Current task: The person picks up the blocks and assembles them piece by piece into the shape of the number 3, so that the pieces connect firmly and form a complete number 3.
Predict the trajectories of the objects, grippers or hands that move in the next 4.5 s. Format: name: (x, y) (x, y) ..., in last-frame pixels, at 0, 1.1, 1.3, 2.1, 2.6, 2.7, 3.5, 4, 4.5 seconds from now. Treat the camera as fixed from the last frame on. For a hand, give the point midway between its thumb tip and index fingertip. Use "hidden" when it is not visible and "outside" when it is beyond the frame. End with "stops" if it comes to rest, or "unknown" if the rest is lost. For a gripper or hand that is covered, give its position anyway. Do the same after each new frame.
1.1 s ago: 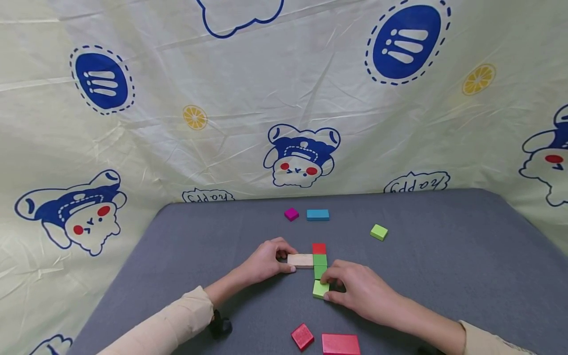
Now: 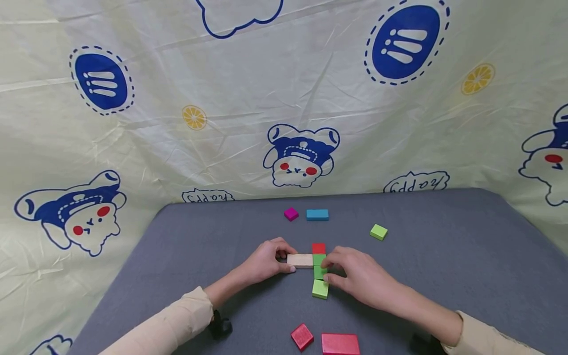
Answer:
left hand: (306, 261) (307, 261) (306, 261) (306, 256) (312, 275) (316, 283) (338, 336) (342, 341) (338, 331)

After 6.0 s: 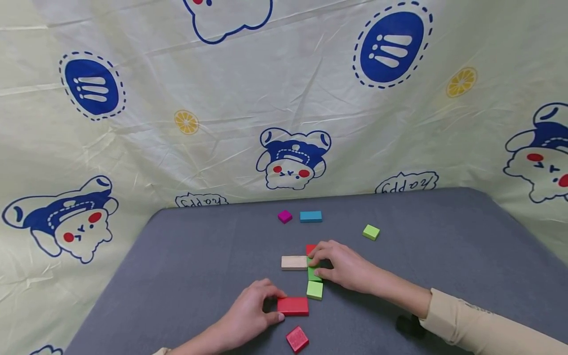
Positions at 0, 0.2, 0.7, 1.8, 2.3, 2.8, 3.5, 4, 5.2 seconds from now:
red square block: (297, 339) (297, 339) (297, 339) (297, 339) (298, 341) (291, 327) (274, 298) (265, 293) (270, 293)
left hand: (297, 305) (298, 305) (299, 304) (304, 323) (313, 342) (306, 326) (289, 295) (281, 292) (286, 293)

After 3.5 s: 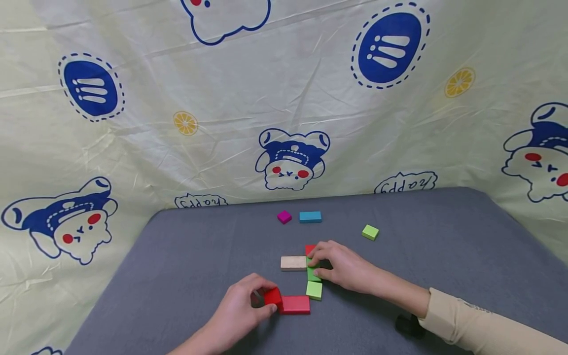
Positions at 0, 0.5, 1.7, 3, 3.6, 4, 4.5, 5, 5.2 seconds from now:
left hand: (288, 295) (280, 292) (286, 293) (290, 259) (297, 260) stops
right hand: (320, 270) (320, 270) (320, 271) (320, 270) (320, 271) (319, 270) (319, 262) (337, 249) (347, 245)

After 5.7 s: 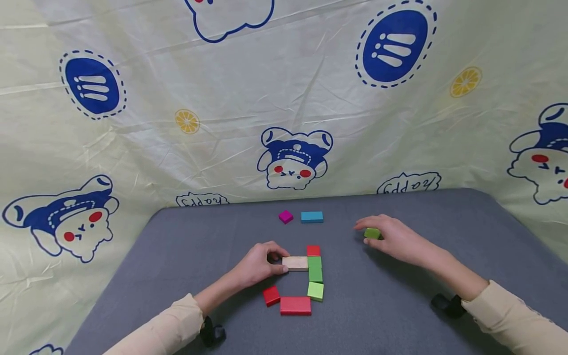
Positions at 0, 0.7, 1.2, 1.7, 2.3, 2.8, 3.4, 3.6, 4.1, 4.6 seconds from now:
light green square block: (372, 233) (372, 235) (364, 236) (350, 235) (333, 234) (323, 237) (318, 239) (317, 239) stops
right hand: (368, 235) (379, 234) (372, 235) (358, 234) (343, 234) (334, 235) (328, 239) (328, 238) (326, 236) (323, 236)

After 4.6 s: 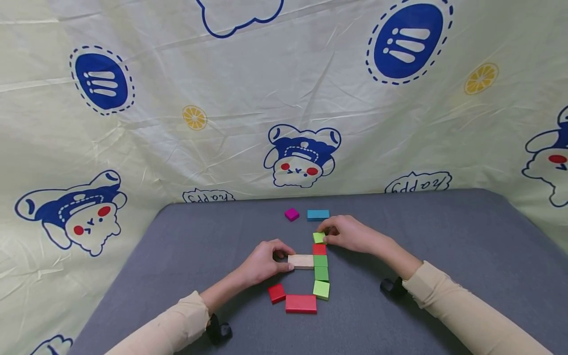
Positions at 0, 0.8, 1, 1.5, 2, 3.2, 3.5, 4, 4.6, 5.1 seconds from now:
right hand: (329, 235) (328, 233) (330, 235) (330, 257) (326, 265) unknown

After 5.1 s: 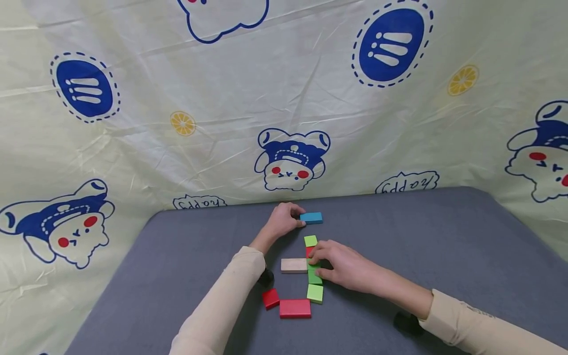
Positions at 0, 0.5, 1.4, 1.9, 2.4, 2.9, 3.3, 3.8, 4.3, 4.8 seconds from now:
blue rectangular block: (311, 218) (309, 213) (298, 226) (295, 232) stops
left hand: (314, 217) (312, 214) (301, 225) (299, 231) (298, 232) (298, 231) (288, 222) (292, 215) stops

